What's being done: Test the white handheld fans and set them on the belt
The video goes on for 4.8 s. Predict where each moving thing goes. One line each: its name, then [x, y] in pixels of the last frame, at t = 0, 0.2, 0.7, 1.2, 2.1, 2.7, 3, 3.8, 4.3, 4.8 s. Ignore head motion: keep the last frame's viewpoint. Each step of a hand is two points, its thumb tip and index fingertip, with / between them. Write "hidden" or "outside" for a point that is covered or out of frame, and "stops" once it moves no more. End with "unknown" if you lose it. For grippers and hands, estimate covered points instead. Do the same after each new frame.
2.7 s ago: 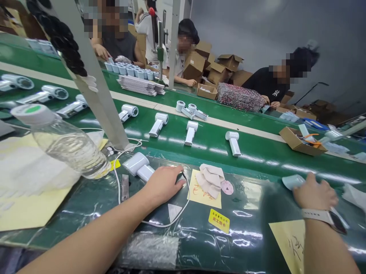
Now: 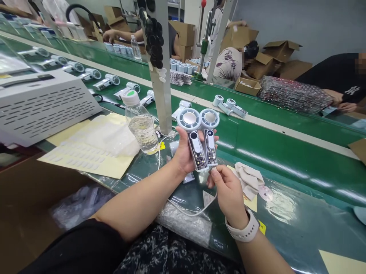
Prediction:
white handheld fan: [210, 133] [215, 132] [214, 132] [268, 158] [280, 156] [269, 159] [268, 158] [267, 160] hidden hidden
white handheld fan: [193, 135] [198, 141] [198, 131] [212, 136] [218, 138] [213, 136] [215, 138] [214, 140] [225, 148] [216, 152]
white charging cable: [194, 214] [193, 219] [204, 209] [213, 206] [210, 206] [208, 206] [210, 206] [209, 205] [212, 204] [212, 204]
left hand: [182, 122]/[202, 143] [187, 130]/[207, 147] [197, 128]/[209, 136] [219, 141]/[220, 142] [229, 160]/[222, 146] [222, 151]/[218, 142] [224, 154]/[220, 144] [227, 152]/[217, 143] [223, 150]/[220, 144] [229, 163]/[228, 156]
right hand: [212, 166]/[210, 179] [215, 165]/[214, 181] [227, 163]/[222, 164] [230, 166]/[234, 159] [238, 167]/[241, 158] [239, 163]/[238, 159] [237, 163]/[235, 161] [240, 160]/[237, 162] [263, 156]/[242, 153] [257, 160]/[243, 166]

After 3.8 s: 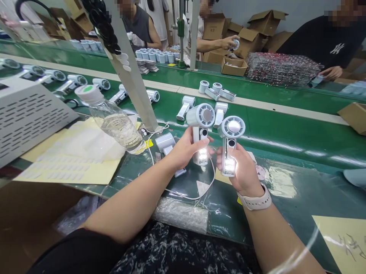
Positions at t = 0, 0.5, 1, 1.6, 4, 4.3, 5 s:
white handheld fan: [231, 142] [240, 144] [239, 150] [242, 144] [311, 168] [318, 161] [224, 152]
white handheld fan: [201, 129] [211, 135] [203, 141] [208, 137] [176, 139] [180, 137] [200, 143]
left hand: [212, 140]/[203, 132] [204, 139]/[203, 133] [212, 151]/[214, 144] [208, 139]/[212, 133] [182, 135]/[192, 133] [205, 150]/[201, 143] [189, 126]/[210, 138]
right hand: [226, 146]/[225, 148] [247, 139]/[228, 139] [243, 143]/[229, 152] [252, 140]/[241, 138] [270, 153]/[268, 151] [282, 159]/[277, 152] [223, 147]/[223, 139]

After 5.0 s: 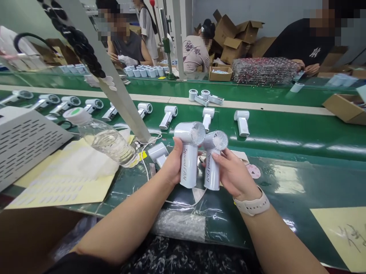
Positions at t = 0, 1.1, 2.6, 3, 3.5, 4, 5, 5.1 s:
white handheld fan: [214, 156] outside hidden hidden hidden hidden hidden hidden
white handheld fan: [189, 150] outside hidden hidden hidden hidden hidden hidden
white handheld fan: [242, 122] [242, 122] [175, 132] [169, 133] [163, 132] [162, 132] [212, 138] [227, 138]
white handheld fan: [208, 117] [208, 117] [168, 135] [160, 137] [155, 137] [152, 137] [195, 152] [189, 137]
white charging cable: [190, 206] [190, 206] [193, 216] [182, 222] [181, 224] [187, 213] [189, 209] [189, 209]
left hand: [175, 135]/[199, 143] [203, 146]/[205, 143] [157, 124]/[178, 131] [143, 128]/[173, 139] [138, 126]/[169, 140] [135, 126]/[167, 141] [192, 159]/[200, 149] [189, 145]/[197, 145]
right hand: [211, 152]/[212, 143] [331, 146]/[327, 142] [188, 172]/[187, 172] [177, 170]/[184, 176] [182, 167]/[184, 175] [185, 166]/[189, 172] [206, 158]/[207, 143] [213, 158]/[216, 145]

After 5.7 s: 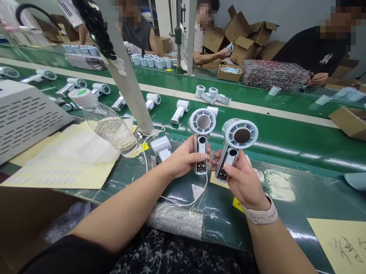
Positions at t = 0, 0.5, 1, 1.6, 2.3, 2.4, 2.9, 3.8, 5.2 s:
white handheld fan: [235, 146] [229, 146] [230, 147] [230, 147] [233, 149] [232, 149] [236, 153] [241, 153] [238, 156]
white handheld fan: [201, 135] [200, 135] [198, 134] [200, 134] [202, 143] [203, 142] [207, 144] [213, 145] [215, 147]
left hand: [210, 157]/[205, 145] [208, 156]/[206, 139] [205, 149]/[201, 137] [207, 149]/[203, 139] [203, 137]/[199, 141] [200, 137]/[198, 143] [209, 155]/[212, 149] [212, 158]/[214, 140] [213, 158]/[212, 144]
right hand: [223, 162]/[224, 150] [221, 158]/[222, 151] [224, 155]/[223, 155] [224, 154]/[222, 154] [237, 146]/[226, 155] [239, 145]/[225, 152] [242, 151]/[231, 152] [250, 149]/[240, 143] [241, 153]/[233, 146]

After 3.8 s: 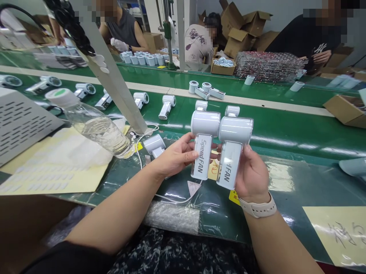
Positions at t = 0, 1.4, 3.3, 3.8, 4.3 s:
white handheld fan: [233, 148] [230, 151] hidden [286, 221] [246, 194]
white handheld fan: [204, 141] [206, 143] outside [192, 219] [226, 174]
right hand: [242, 143]/[232, 137] [233, 147]/[226, 141] outside/[325, 256] unknown

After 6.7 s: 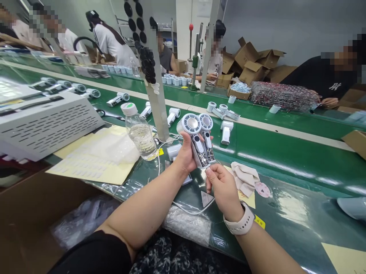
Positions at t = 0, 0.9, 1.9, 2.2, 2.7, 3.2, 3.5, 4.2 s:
white handheld fan: [206, 135] [206, 135] [223, 148] [254, 150] [240, 155] [239, 151] [242, 150] [236, 149]
white handheld fan: [194, 138] [190, 138] [213, 153] [206, 138] [211, 144] [213, 142] [213, 140] [209, 139]
white charging cable: [196, 213] [196, 210] [201, 206] stops
left hand: [184, 131]/[202, 143] [179, 129]/[199, 143] [217, 154]/[221, 148] [212, 137]/[213, 142] [219, 147]/[215, 148] [219, 150]/[214, 147] [221, 158]/[217, 147] [219, 157]/[216, 143]
right hand: [204, 167]/[206, 175] [207, 166]/[208, 176] [228, 157]/[223, 153] [234, 158]/[242, 153] [225, 159]/[232, 159] [231, 160]/[230, 157] [234, 159]/[231, 155] [230, 162]/[230, 155]

